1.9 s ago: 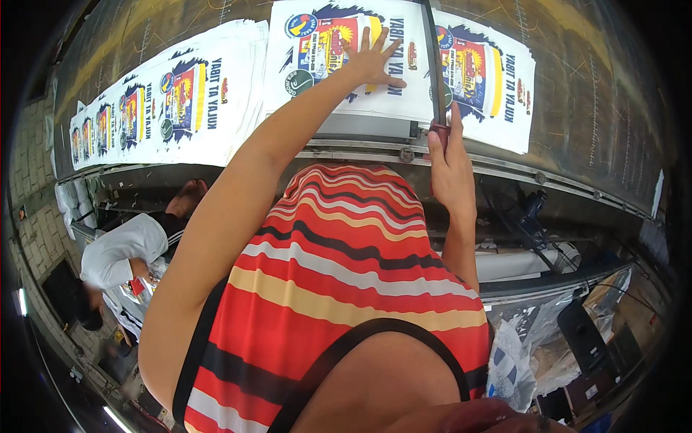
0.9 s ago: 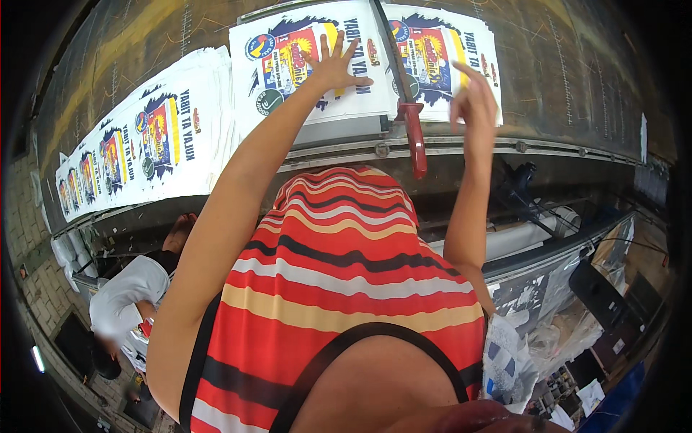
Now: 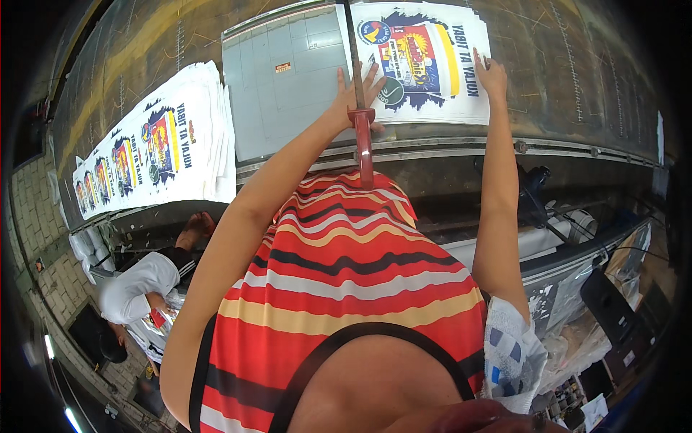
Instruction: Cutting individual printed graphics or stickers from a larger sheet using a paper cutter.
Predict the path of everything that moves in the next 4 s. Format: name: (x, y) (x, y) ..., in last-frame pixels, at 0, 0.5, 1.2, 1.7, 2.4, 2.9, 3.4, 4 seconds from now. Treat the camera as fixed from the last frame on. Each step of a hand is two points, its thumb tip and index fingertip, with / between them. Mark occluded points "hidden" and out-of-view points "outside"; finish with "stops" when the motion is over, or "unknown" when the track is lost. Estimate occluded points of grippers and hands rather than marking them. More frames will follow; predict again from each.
white sheet with one printed graphic: (413, 63) (423, 66) (438, 61) (414, 68) stops
left hand: (380, 129)/(384, 78) (380, 126)/(390, 82) (368, 126)/(363, 83) (176, 142)/(159, 142) (167, 146)/(154, 148) unknown
right hand: (477, 60)/(487, 60) (481, 69)/(491, 71) (491, 74)/(503, 69) (428, 155)/(428, 147) (234, 143)/(236, 130) (225, 142)/(225, 128) (225, 144)/(229, 132) (206, 143)/(217, 133)

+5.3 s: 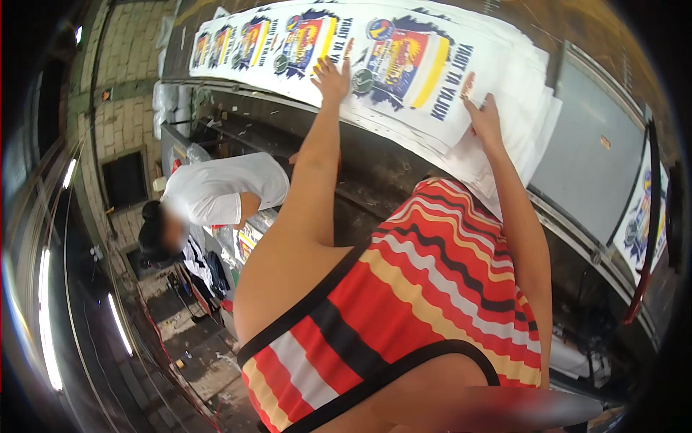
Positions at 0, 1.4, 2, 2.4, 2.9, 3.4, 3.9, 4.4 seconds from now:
long white strip of printed graphics: (253, 43) (255, 45) (260, 44) (265, 44) (269, 42) (271, 42) (272, 40) (262, 45)
left hand: (348, 59)/(324, 55) (340, 63)/(317, 59) (475, 78)/(484, 73) (472, 80)/(474, 85) (484, 84)/(485, 86) (490, 89)/(492, 93) (492, 90)/(494, 92) (480, 60)/(484, 44)
right hand: (464, 101)/(469, 102) (471, 103)/(470, 101) (472, 105)/(473, 104) (482, 110)/(483, 105) (487, 115)/(488, 107) (491, 106)/(488, 107) (490, 107)/(490, 107) (499, 85)/(497, 88)

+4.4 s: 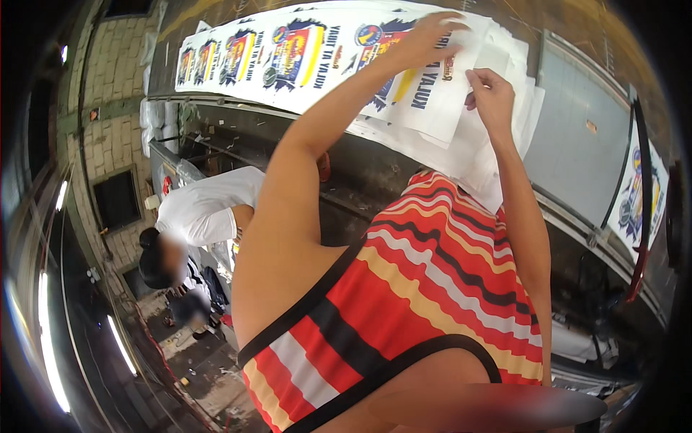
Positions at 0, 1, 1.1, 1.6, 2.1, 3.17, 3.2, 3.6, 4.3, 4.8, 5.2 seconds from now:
long white strip of printed graphics: (238, 57) (287, 56) (291, 58) (278, 57) (276, 52) (309, 52) (312, 50) (321, 52) (311, 51) (315, 51) (364, 55)
left hand: (452, 52)/(455, 37) (419, 82)/(416, 99) (411, 109)/(415, 150) (334, 93)/(340, 89) (302, 87)/(307, 86) (490, 100)/(490, 103) (488, 96)/(488, 99) (500, 92)/(500, 95) (509, 112)/(512, 115) (514, 112)/(514, 115) (517, 46)/(516, 46)
right hand: (473, 75)/(472, 79) (540, 107)/(537, 107) (550, 85)/(545, 83) (579, 125)/(577, 122) (516, 119)/(513, 121) (500, 123)/(500, 117) (505, 125)/(507, 118) (515, 140)/(515, 132) (507, 130)/(502, 131) (509, 131)/(503, 133) (521, 93)/(515, 96)

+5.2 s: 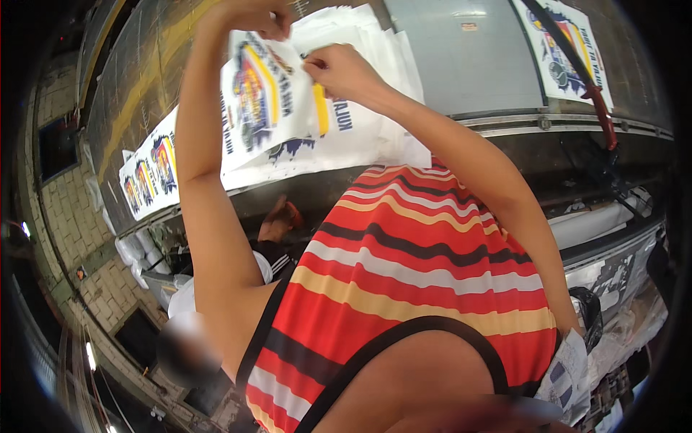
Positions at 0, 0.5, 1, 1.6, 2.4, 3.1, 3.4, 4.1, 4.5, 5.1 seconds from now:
paper cutter blade arm with red handle: (573, 60) (573, 60) (573, 60) (482, 50) stops
long white strip of printed graphics: (173, 160) (168, 142) (171, 138) (170, 136) (185, 134) (199, 132) (195, 133) (186, 133) (178, 140) (215, 109)
narrow white offcut strip: hidden hidden hidden hidden (481, 34) (544, 100) (579, 270) hidden hidden hidden
left hand: (280, 33)/(285, 31) (404, 26)/outside (417, 61)/(397, 6) (424, 61)/(406, 6) unknown
right hand: (310, 67)/(314, 71) (449, 25)/(447, 31) (497, 14)/(496, 11) (498, 112)/(510, 79) (519, 64)/(508, 61) (544, 128)/(544, 128) (550, 284)/(549, 287) (557, 155)/(521, 167) (511, 34)/(504, 38) (541, 32)/(544, 38)

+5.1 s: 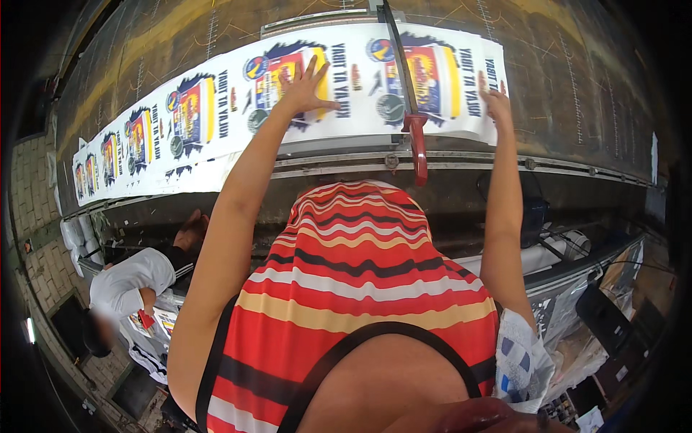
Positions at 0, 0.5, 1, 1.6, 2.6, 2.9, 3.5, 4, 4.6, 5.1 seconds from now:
paper cutter blade arm with red handle: (408, 87) (411, 95) (404, 104) (411, 84) (407, 102) (403, 103) (414, 94) (414, 94) (409, 101) (408, 102)
long white strip of printed graphics: (191, 111) (211, 100) (196, 107) (179, 117) (210, 99) (212, 100) (214, 99) (309, 79) (265, 87) (266, 89)
left hand: (341, 111)/(331, 64) (366, 105)/(359, 58) unknown
right hand: (479, 91)/(482, 96) (409, 146)/(428, 120) (403, 161)/(419, 139) (401, 82)/(402, 86) (405, 161)/(419, 134) (401, 165)/(413, 142) (404, 84)/(410, 81) (510, 95)/(516, 94) (410, 156)/(429, 130) (410, 165)/(428, 140)

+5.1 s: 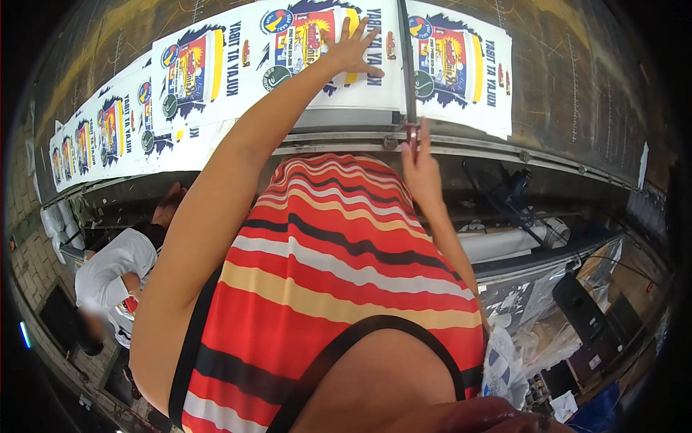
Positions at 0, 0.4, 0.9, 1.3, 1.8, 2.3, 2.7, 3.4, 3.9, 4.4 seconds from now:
long white strip of printed graphics: (254, 57) (258, 58) (326, 55) (314, 50) (317, 48) (320, 46) (324, 58) (448, 62) stops
left hand: (378, 77)/(376, 30) (384, 79)/(382, 31) (355, 79)/(351, 29) (370, 71)/(368, 23) unknown
right hand: (407, 147)/(427, 122) (427, 59)/(435, 51) (479, 69)/(490, 66) (477, 95)/(482, 82) (408, 141)/(425, 117) (418, 137)/(430, 113) (405, 70)/(413, 57) (495, 77)/(502, 72) (496, 68)/(501, 73) (496, 60)/(498, 67)

